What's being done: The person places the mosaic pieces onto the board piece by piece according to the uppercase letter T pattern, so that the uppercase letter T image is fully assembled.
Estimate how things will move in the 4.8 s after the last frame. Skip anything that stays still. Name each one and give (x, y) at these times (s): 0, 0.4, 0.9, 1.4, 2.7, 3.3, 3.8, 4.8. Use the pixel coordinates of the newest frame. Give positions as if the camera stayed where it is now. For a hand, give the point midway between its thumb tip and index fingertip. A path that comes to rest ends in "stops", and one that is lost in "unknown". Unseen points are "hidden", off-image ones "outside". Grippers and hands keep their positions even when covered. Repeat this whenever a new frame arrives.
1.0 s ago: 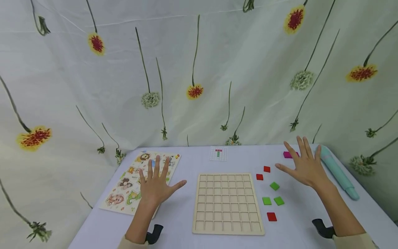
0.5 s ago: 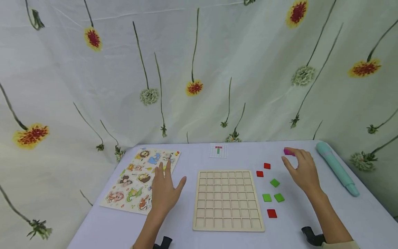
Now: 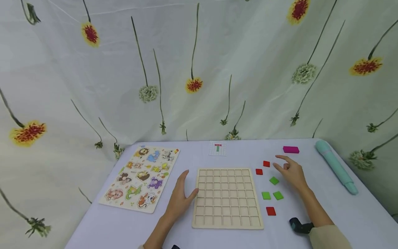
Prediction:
red square tile: (266, 164) (266, 164) (267, 164) (269, 165) (236, 176) (217, 176) stops
left hand: (185, 179) (192, 189) (192, 190) (192, 190) (194, 195) stops
right hand: (266, 160) (260, 163) (261, 165) (263, 166) (229, 175) (210, 176) (209, 178) (242, 170)

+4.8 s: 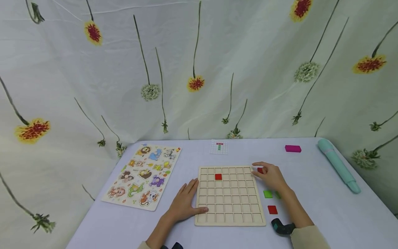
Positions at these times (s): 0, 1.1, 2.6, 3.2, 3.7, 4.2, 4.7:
red square tile: (261, 170) (260, 170) (237, 174) (225, 175) stops
right hand: (244, 169) (254, 170) (229, 174) (217, 175) (218, 176) (222, 177) (246, 189)

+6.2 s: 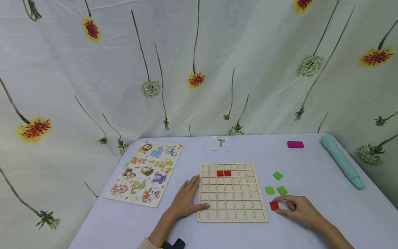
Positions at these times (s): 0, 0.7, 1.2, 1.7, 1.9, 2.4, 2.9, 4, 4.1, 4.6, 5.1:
red square tile: (274, 205) (263, 193) (245, 182) (236, 172) stops
right hand: (266, 206) (255, 194) (237, 182) (228, 171) (227, 170) (227, 172) (231, 172) (270, 174) stops

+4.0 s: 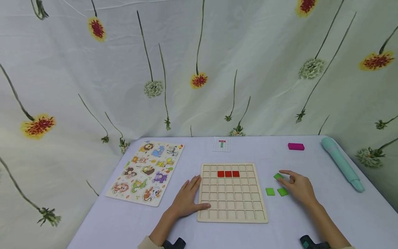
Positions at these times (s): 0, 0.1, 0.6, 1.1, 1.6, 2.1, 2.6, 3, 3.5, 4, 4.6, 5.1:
green square tile: (278, 176) (278, 176) (278, 177) (279, 177) (278, 175) (268, 173) (241, 178) (229, 179) stops
right hand: (271, 175) (271, 175) (271, 177) (272, 177) (272, 175) (260, 175) (233, 177) (221, 179) (220, 180) (221, 180) (238, 184) (258, 190)

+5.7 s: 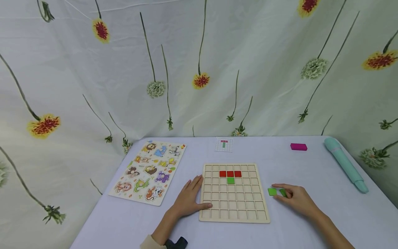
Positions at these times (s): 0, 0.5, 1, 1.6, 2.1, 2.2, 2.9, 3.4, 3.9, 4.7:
green square tile: (272, 192) (272, 192) (271, 189) (254, 187) (236, 187) (234, 187) stops
right hand: (264, 191) (265, 192) (263, 189) (246, 188) (229, 187) (226, 187) (223, 187) (223, 187) (224, 187) (251, 190)

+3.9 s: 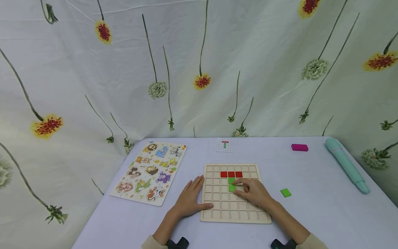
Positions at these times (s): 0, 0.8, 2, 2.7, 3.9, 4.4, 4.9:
green square tile: (286, 192) hidden (286, 192) (287, 193) (253, 191) (234, 192) (233, 194)
right hand: (225, 188) (252, 190) (275, 193) (277, 193) (244, 191) (225, 193) (223, 195)

